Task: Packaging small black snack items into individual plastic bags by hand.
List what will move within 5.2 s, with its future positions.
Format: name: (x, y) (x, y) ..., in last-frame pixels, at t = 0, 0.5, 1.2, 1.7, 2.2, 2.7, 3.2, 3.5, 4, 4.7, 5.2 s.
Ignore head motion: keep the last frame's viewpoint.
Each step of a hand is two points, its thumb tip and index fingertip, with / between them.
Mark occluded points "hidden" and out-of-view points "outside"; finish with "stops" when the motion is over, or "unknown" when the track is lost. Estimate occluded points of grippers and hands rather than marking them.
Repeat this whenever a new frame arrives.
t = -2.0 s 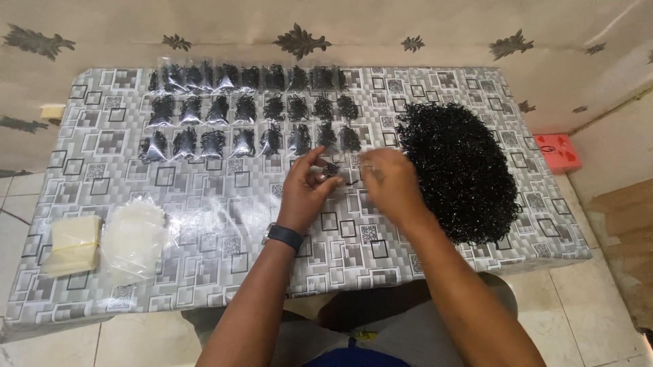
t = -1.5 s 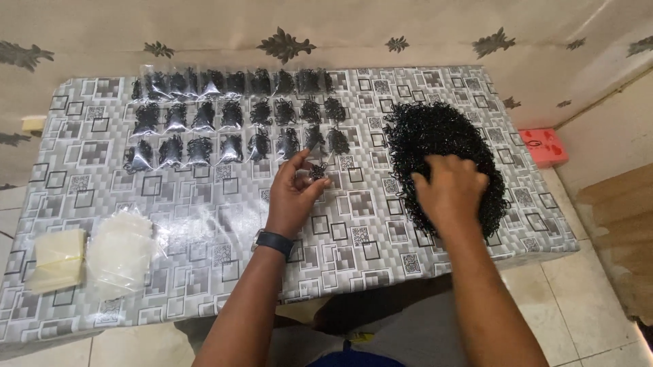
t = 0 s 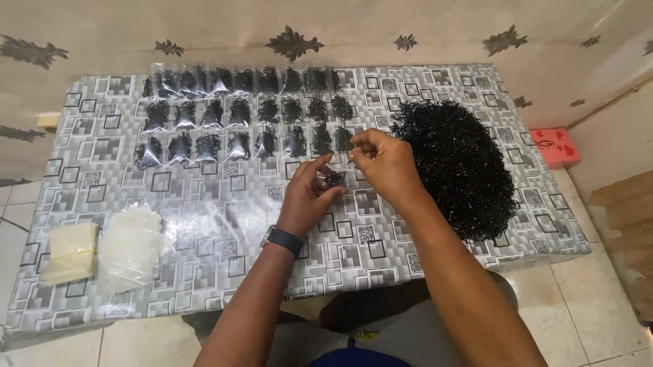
left hand: (343, 191)/(329, 154) (342, 189)/(324, 154) (343, 190)/(326, 155) (343, 192)/(329, 156) (344, 192)/(330, 156) (343, 191)/(328, 154) (330, 181)/(323, 164) (330, 184)/(325, 170) (337, 190)/(336, 176) (337, 189)/(335, 174) (340, 199)/(340, 170)
right hand: (353, 157)/(348, 143) (390, 148)/(383, 137) (417, 151)/(415, 144) (353, 160)/(348, 155) (354, 160)/(354, 160) (352, 165)/(344, 164) (353, 184)/(347, 175) (365, 186)/(355, 185) (357, 160)/(351, 149) (418, 173)/(423, 161) (407, 167)/(405, 159)

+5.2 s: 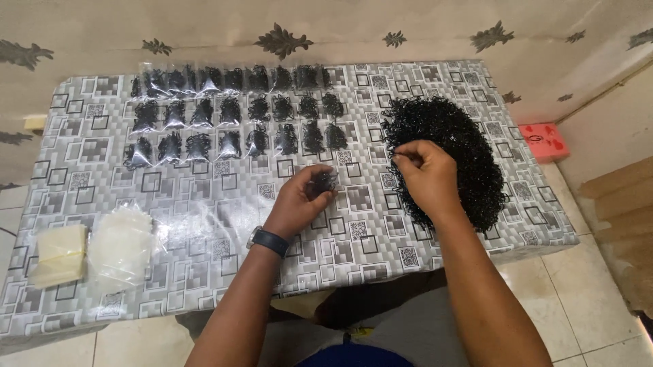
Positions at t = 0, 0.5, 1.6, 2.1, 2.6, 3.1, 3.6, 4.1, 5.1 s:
clear plastic bag of black pieces: (322, 182) (321, 186) (320, 179) (316, 180) (309, 175) (306, 175) (254, 148) (141, 117) (153, 114)
left hand: (331, 195)/(331, 166) (329, 196)/(331, 166) (335, 189)/(330, 165) (312, 175)/(316, 170) (316, 181)/(311, 164) (311, 176)/(307, 162) (250, 148)/(260, 145) (128, 109)/(118, 108) (144, 102)/(131, 98)
right hand: (398, 161)/(396, 154) (336, 167)/(331, 160) (349, 165)/(341, 161) (323, 230)/(323, 218) (383, 198)/(381, 189) (336, 230)/(331, 220) (338, 238)/(331, 222) (334, 236)/(330, 222) (334, 234)/(329, 220)

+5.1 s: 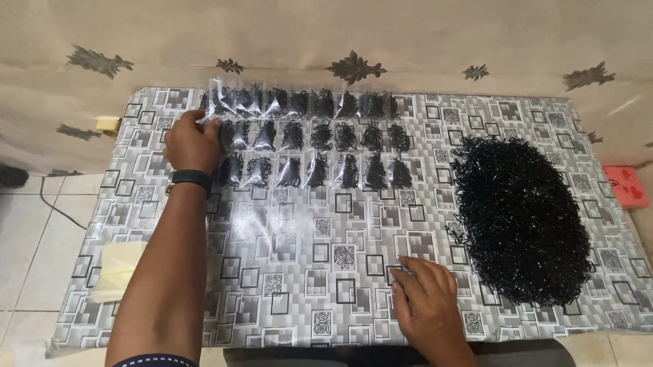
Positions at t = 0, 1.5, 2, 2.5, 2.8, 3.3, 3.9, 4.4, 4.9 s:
small clear plastic bag: hidden hidden (184, 270) (185, 278) (314, 274) (390, 262) (385, 254) (399, 263) (384, 236)
left hand: (215, 120)/(203, 115) (217, 291)/(202, 270) (186, 284)/(185, 273) (174, 281)/(176, 269) (312, 266)/(311, 255) (388, 255)/(391, 250) (386, 264)/(380, 230) (414, 291)/(405, 230) (399, 245)/(389, 208)
right hand: (396, 286)/(393, 271) (385, 281)/(388, 246) outside/(468, 346) unknown

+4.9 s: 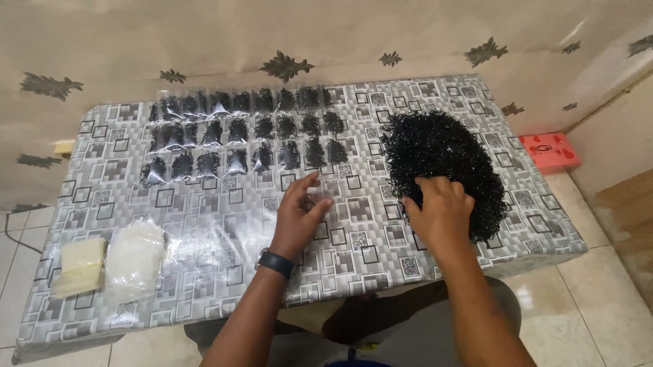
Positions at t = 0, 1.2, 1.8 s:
left hand: (331, 202)/(318, 172) (343, 214)/(329, 176) (336, 208)/(320, 170)
right hand: (408, 200)/(414, 181) (340, 188)/(335, 180) (356, 177)/(349, 170)

